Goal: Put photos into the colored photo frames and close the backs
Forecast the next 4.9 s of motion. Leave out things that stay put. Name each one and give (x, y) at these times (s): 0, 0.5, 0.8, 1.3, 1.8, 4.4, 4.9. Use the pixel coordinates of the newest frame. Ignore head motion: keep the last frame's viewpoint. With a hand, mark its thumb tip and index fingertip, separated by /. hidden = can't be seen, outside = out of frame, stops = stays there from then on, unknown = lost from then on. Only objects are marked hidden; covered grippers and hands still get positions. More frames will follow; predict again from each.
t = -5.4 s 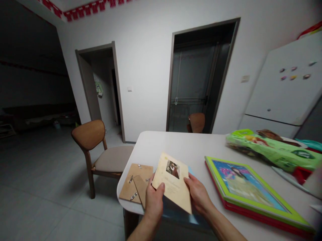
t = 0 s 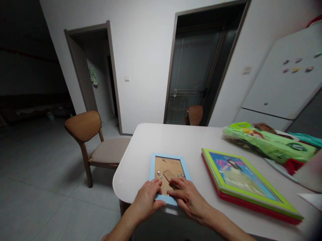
light blue photo frame: (170, 177) (169, 179) (168, 180) (168, 178) (169, 182) (178, 141) (175, 141)
lime green photo frame: (240, 176) (240, 176) (240, 176) (240, 176) (240, 176) (178, 155) (179, 156)
red photo frame: (241, 199) (241, 199) (241, 199) (241, 199) (241, 199) (175, 159) (178, 160)
left hand: (165, 206)/(164, 188) (164, 206)/(164, 191) (163, 206)/(162, 192) (163, 204)/(162, 193) (163, 209)/(162, 189) (165, 147)/(166, 148) (168, 141)/(158, 132)
right hand: (179, 197)/(166, 195) (173, 210)/(165, 197) (173, 205)/(165, 193) (157, 180)/(158, 184) (165, 160)/(166, 163) (190, 148)/(186, 148) (189, 141)/(194, 129)

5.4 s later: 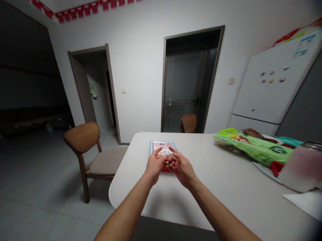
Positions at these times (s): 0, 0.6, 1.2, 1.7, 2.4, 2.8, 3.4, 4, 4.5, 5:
light blue photo frame: (163, 150) (163, 151) (171, 175) (171, 210) (169, 204) (168, 207) (167, 206) (167, 205) (170, 207) (172, 201)
pink portrait photo: (163, 149) (162, 150) (172, 175) hidden hidden hidden hidden hidden hidden (174, 186)
brown backing board with stand: hidden hidden hidden (169, 222) (167, 210) (166, 212) (165, 209) (164, 211) (166, 203) (127, 195)
left hand: (167, 151)/(164, 147) (154, 156)/(160, 168) (167, 185)/(166, 174) outside/(190, 232) (155, 209)/(153, 190) (150, 209)/(149, 189) (151, 209)/(149, 189) (152, 208)/(150, 188) (155, 195)/(153, 185) (118, 189)/(120, 184)
right hand: (173, 152)/(169, 148) (162, 162)/(163, 156) (180, 171)/(178, 160) (191, 210)/(179, 201) (185, 201)/(180, 196) (175, 195)/(172, 192) (162, 187)/(160, 185) (173, 209)/(173, 197) (173, 202)/(170, 194) (188, 198)/(190, 188)

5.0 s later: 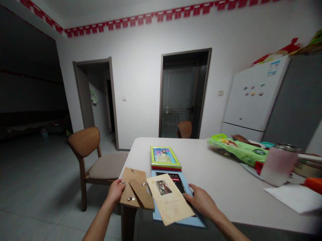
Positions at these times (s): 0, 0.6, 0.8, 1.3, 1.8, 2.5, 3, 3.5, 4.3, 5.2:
light blue photo frame: (174, 194) (178, 198) (178, 195) (179, 194) (189, 206) (189, 206) (189, 206) (189, 206) (189, 206) (176, 196)
pink portrait photo: (175, 182) (181, 185) (184, 191) (170, 173) (164, 166) (169, 195) (168, 186) (192, 202) hidden hidden
cream printed paper insert: (169, 197) (174, 198) (170, 195) (163, 178) (155, 193) hidden hidden hidden (182, 192) (176, 195)
left hand: (125, 185)/(126, 182) (191, 231)/(176, 199) (203, 228)/(182, 189) (171, 194)/(172, 177) (153, 172)/(149, 163) (163, 184)/(161, 177) (160, 179)/(161, 180) (180, 196)/(184, 197) (177, 220)/(169, 196) (184, 233)/(176, 209)
right hand: (187, 191)/(189, 184) (189, 192)/(182, 182) (189, 190)/(182, 177) (189, 188)/(185, 180) (176, 177)/(166, 179) (175, 185)/(168, 180) (174, 181)/(166, 182) unknown

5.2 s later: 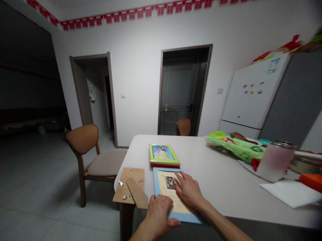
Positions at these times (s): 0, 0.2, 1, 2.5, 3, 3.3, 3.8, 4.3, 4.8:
brown backing board with stand: (130, 185) (130, 185) (149, 181) (174, 190) (174, 188) (173, 188) (171, 189) (170, 192) (173, 194)
left hand: (181, 227)/(174, 204) (179, 224)/(174, 202) (144, 199)/(144, 186) (178, 221)/(171, 199) (176, 222)/(170, 197) (175, 223)/(171, 203) (174, 224)/(169, 206) (174, 231)/(168, 202) (177, 235)/(172, 207)
right hand: (177, 183)/(176, 174) (173, 184)/(171, 179) (162, 195)/(156, 181) (186, 198)/(181, 192) (183, 214)/(174, 208) (170, 193)/(163, 190) (163, 192)/(163, 192) (166, 173)/(167, 175) (173, 192)/(171, 196)

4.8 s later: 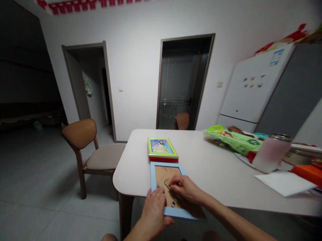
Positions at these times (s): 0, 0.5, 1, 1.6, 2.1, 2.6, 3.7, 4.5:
light blue photo frame: (172, 187) (172, 184) (182, 181) (214, 171) (218, 173) stops
brown backing board with stand: (172, 187) (172, 184) (182, 180) hidden hidden hidden hidden hidden
lime green photo frame: (162, 147) (162, 147) (162, 147) (162, 147) (162, 147) (162, 146) (167, 180) (171, 186)
left hand: (175, 225)/(170, 199) (173, 221)/(170, 199) (190, 208)/(189, 186) (203, 181)/(199, 169) (205, 188)/(201, 176) (154, 155)/(154, 155) (178, 205)/(183, 187) (166, 196)/(164, 180)
right hand: (171, 185)/(170, 188) (181, 207)/(173, 208) (206, 189)/(199, 187) (234, 177)/(227, 172) (232, 173)/(227, 172) (165, 159)/(161, 153) (183, 170)/(173, 169) (184, 182)/(178, 175)

